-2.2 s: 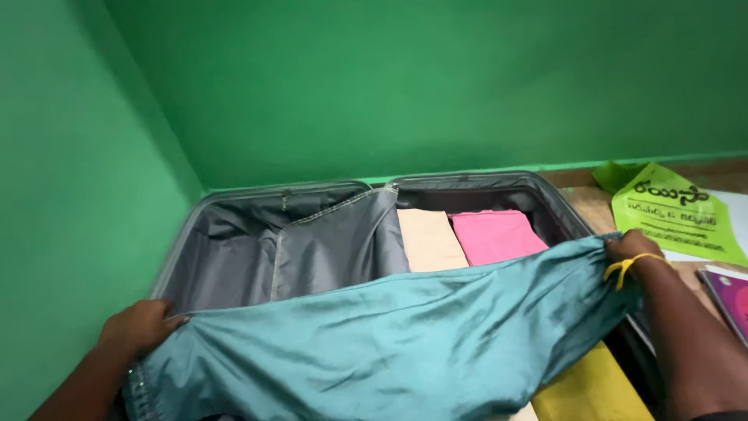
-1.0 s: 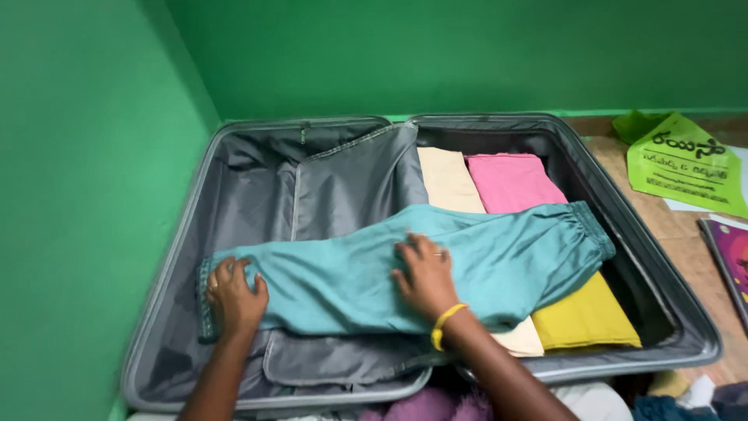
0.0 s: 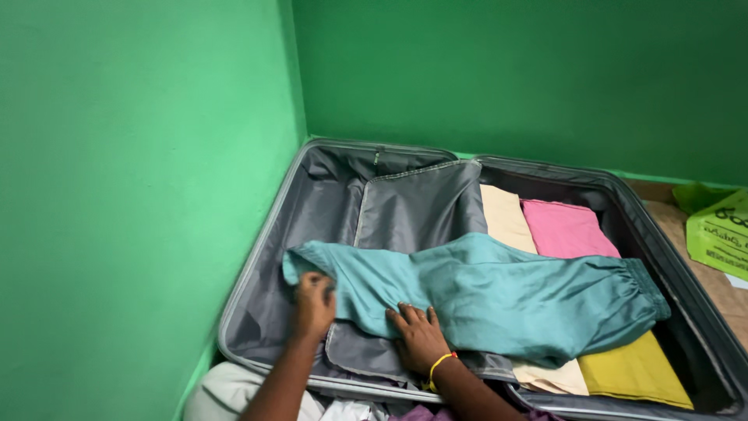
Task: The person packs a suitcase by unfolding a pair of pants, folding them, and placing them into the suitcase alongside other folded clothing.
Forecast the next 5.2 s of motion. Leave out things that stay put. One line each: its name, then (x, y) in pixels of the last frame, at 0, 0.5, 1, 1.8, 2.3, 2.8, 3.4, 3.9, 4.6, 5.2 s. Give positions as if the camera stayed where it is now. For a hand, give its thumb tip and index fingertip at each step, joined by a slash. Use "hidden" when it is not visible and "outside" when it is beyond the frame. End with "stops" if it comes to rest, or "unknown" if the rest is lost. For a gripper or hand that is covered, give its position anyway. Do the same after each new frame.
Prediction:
teal pants: (462, 295) (463, 291) (462, 292) (460, 291) (469, 291) (471, 290) (478, 299) (481, 296) stops
left hand: (331, 294)/(329, 284) (328, 280)/(323, 273) (299, 278)/(289, 289) (302, 265)/(291, 245) (371, 263)/(380, 223) (359, 264)/(363, 249) (318, 274)/(303, 271) (315, 267)/(319, 255) (321, 277)/(304, 279) (315, 277)/(318, 282)
right hand: (398, 342)/(390, 310) (400, 341)/(391, 309) (399, 340)/(391, 307) (399, 338)/(393, 304) (387, 257)/(386, 255) (397, 264)/(399, 263) (412, 294)/(412, 291) stops

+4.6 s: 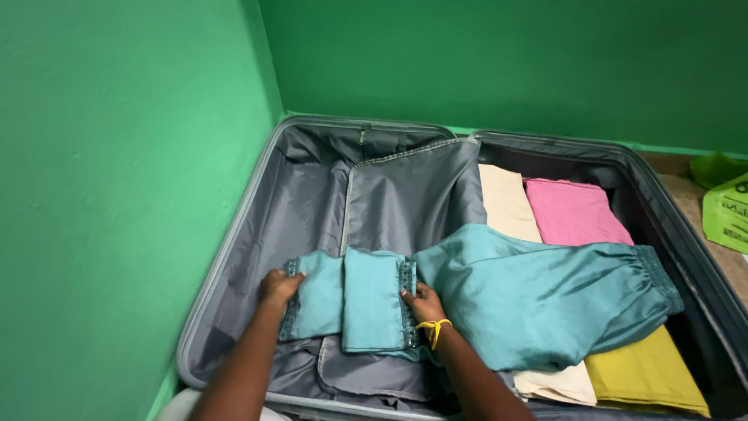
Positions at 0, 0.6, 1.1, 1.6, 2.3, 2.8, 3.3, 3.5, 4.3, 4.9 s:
teal pants: (479, 295) (479, 292) (472, 295) (463, 300) (457, 298) (449, 298) (438, 289) (439, 291) (437, 292) (433, 286)
left hand: (303, 276)/(285, 278) (294, 280)/(299, 284) (295, 279)/(284, 250) (285, 282)/(281, 260) (276, 275)/(287, 269) (298, 297)/(274, 257) (242, 288)/(251, 258) (249, 301)/(257, 272) (248, 303)/(250, 275) (237, 301)/(242, 273)
right hand: (401, 292)/(399, 283) (403, 291)/(402, 283) (379, 241)/(387, 231) (286, 280)/(307, 257) (282, 263)/(285, 270) (324, 342)/(324, 302) (350, 326)/(353, 287) (374, 310)/(373, 282) (555, 280)/(565, 262) (620, 255)/(627, 229)

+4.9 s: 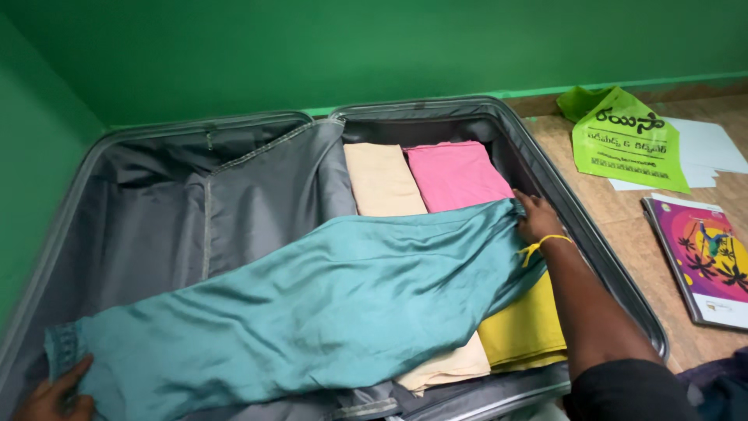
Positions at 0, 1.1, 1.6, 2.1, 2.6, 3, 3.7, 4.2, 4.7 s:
teal pants: (333, 304) (340, 302) (340, 328) (339, 321) (322, 332) (309, 333) (320, 318) (332, 314) (334, 310)
left hand: (89, 389)/(93, 351) outside/(6, 318) (37, 376)/(42, 337) (124, 384)/(107, 354) (96, 394)/(87, 359) (87, 398)/(80, 363) (97, 390)/(84, 359) (123, 409)/(119, 369) (133, 412)/(127, 376)
right hand: (519, 220)/(520, 192) (593, 201)/(620, 204) (558, 227)/(579, 227) (429, 237)/(428, 216) (386, 249)/(384, 243) (396, 233)/(393, 226) (418, 282)/(426, 246) (417, 336)/(427, 296) (416, 393)/(425, 370)

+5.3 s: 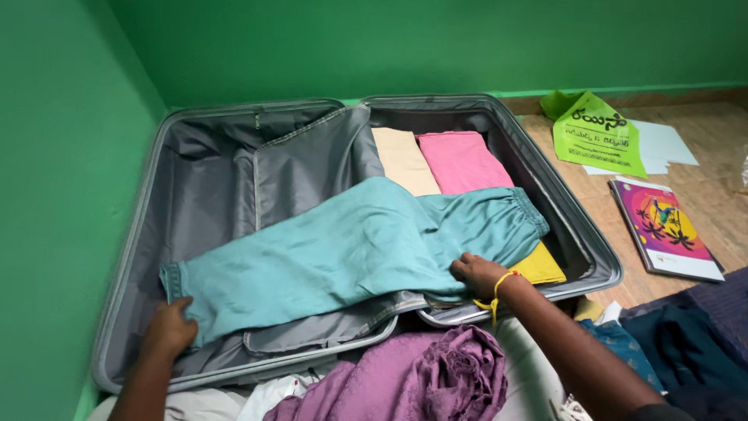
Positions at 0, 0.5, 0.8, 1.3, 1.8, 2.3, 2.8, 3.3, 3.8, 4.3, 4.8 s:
teal pants: (362, 246) (373, 240) (377, 232) (381, 226) (378, 224) (375, 225) (377, 230) (369, 237) (371, 233) (374, 236) (383, 232)
left hand: (192, 319)/(188, 295) (293, 272)/(295, 251) (441, 270)/(430, 245) (413, 243)/(404, 238) (405, 233)/(391, 243) (378, 245)/(362, 261) (434, 251)/(432, 238) (439, 251)/(428, 233) (248, 267)/(235, 260) (212, 308)/(185, 310) (229, 314)/(212, 316)
right hand: (470, 286)/(458, 275) (486, 258)/(478, 252) (481, 224)/(483, 222) (462, 209)/(466, 208) (449, 194)/(452, 200) (480, 199)/(484, 207) (447, 226)/(448, 213) (426, 238)/(429, 213) (382, 220)/(384, 192) (296, 319)/(284, 283) (300, 325)/(288, 289)

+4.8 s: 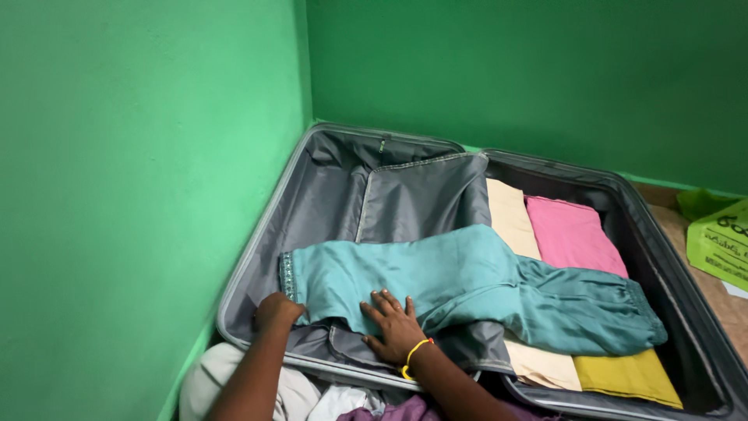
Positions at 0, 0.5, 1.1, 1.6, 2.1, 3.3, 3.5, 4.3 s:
teal pants: (465, 278) (465, 278) (469, 278) (474, 280) (473, 278) (475, 278) (467, 276) (480, 271)
left hand: (304, 308)/(287, 304) (305, 308)/(293, 303) (353, 282)/(349, 254) (382, 313)/(389, 281) (367, 305)/(369, 290) (357, 297)/(370, 269) (357, 293)/(366, 268) (343, 297)/(355, 275)
right hand: (366, 341)/(364, 303) (364, 345)/(362, 306) (369, 334)/(366, 301) (402, 292)/(405, 284) (393, 305)/(397, 275) (370, 334)/(378, 279) (384, 326)/(381, 276) (441, 284)/(443, 262)

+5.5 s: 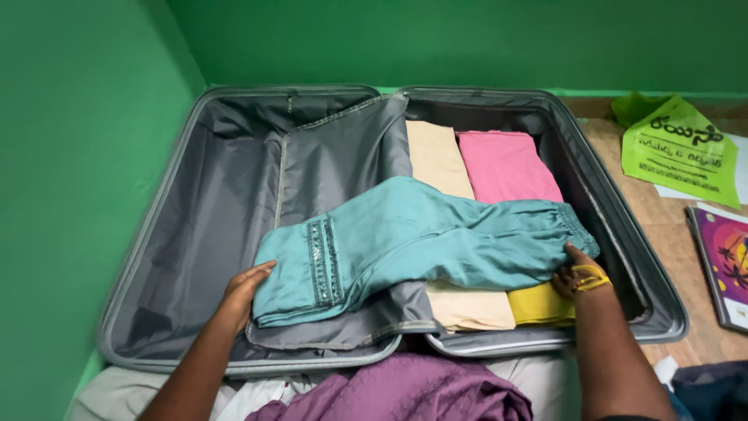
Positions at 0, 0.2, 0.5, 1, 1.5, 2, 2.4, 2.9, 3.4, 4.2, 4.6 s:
teal pants: (407, 234) (410, 232) (404, 233) (388, 240) (384, 243) (376, 239) (379, 238) (361, 232) (269, 260) (252, 259) (245, 264)
left hand: (267, 273)/(276, 264) (268, 271)/(277, 264) (268, 271)/(278, 264) (269, 272)/(279, 265) (269, 272)/(279, 266) (265, 270)/(275, 264) (267, 271)/(276, 263) (215, 246)/(214, 217) (123, 243)/(119, 208) (167, 271)/(165, 239) (166, 270)/(166, 238)
right hand: (565, 235)/(562, 252) (575, 238)/(572, 245) (544, 234)/(548, 222) (480, 247)/(480, 246) (451, 258)/(453, 233) (493, 254)/(509, 241) (488, 257)/(512, 252) (505, 223)/(499, 215) (388, 220)/(386, 211) (279, 281)/(281, 241) (273, 253)/(277, 231)

